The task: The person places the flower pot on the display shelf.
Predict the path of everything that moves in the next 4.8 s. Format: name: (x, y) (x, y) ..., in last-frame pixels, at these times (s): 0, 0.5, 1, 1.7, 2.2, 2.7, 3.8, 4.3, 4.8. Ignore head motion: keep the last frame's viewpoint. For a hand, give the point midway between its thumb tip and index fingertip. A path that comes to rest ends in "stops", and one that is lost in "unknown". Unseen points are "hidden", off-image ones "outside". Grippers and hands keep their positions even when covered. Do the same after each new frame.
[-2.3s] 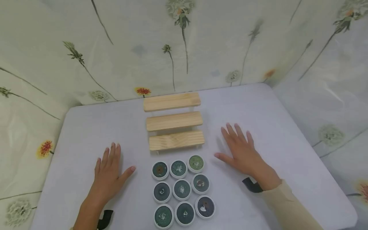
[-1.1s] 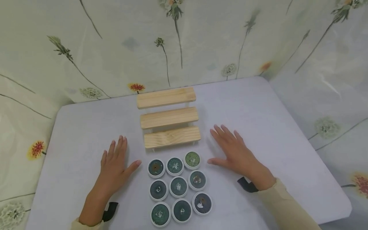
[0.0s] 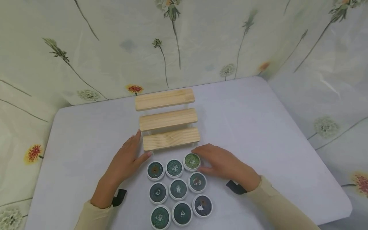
white pot with light green top: (192, 162) (192, 162) (191, 161) (191, 161) (191, 160) (193, 156) (199, 121) (191, 93) (179, 88)
right hand: (202, 159) (200, 158) (199, 158) (199, 158) (199, 158) (200, 155) (205, 122) (197, 95) (185, 90)

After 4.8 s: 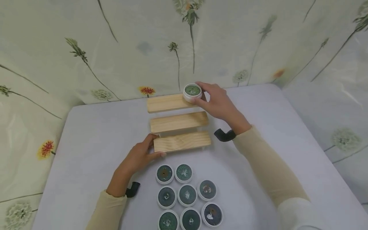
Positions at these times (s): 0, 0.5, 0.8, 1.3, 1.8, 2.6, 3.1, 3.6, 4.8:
white pot with light green top: (193, 92) (178, 95) (170, 96) (159, 97) (156, 97) stops
right hand: (199, 94) (185, 95) (179, 96) (169, 98) (167, 98) (182, 108) (187, 151) (191, 170) (190, 173)

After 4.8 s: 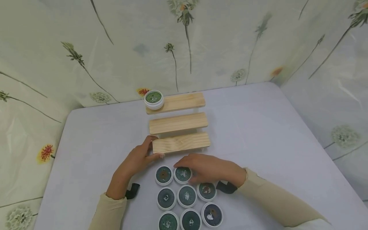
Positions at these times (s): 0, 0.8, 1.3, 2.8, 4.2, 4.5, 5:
white pot with white-flecked teal top: (183, 174) (184, 174) (189, 167) (185, 107) (176, 95) stops
right hand: (189, 173) (190, 173) (195, 165) (190, 109) (184, 95) (186, 95) (193, 106)

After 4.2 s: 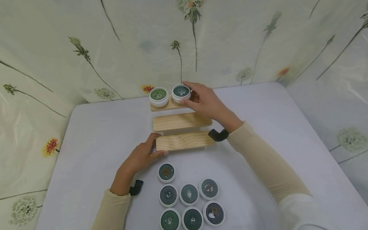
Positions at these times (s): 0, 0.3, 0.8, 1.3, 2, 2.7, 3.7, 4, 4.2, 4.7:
white pot with brown-spotted green top: (166, 172) (166, 172) (166, 172) (166, 172) (166, 172) (168, 173) (184, 171) (192, 166) (195, 160) (199, 142)
right hand: (189, 94) (192, 93) (198, 105) (193, 142) (174, 171) (176, 172) (190, 170) (198, 164) (201, 159) (204, 143)

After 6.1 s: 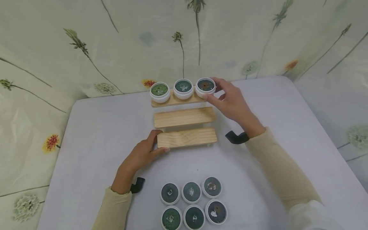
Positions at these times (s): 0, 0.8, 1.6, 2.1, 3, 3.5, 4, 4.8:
white pot with mottled dark green top: (212, 187) (212, 187) (212, 187) (212, 187) (210, 174) (208, 168) (198, 158) (184, 127)
right hand: (212, 90) (220, 108) (214, 168) (215, 184) (213, 172) (211, 168) (202, 157) (190, 127)

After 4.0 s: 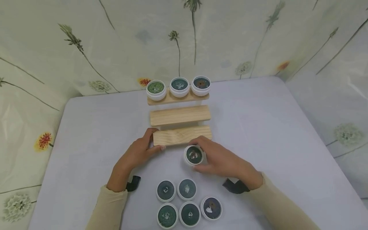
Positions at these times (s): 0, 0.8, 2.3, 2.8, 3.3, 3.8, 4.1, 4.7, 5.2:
white pot with mottled dark green top: (194, 155) (180, 125) (167, 116) (164, 117) (162, 116) stops
right hand: (198, 155) (186, 125) (176, 119) (175, 118) (173, 118) stops

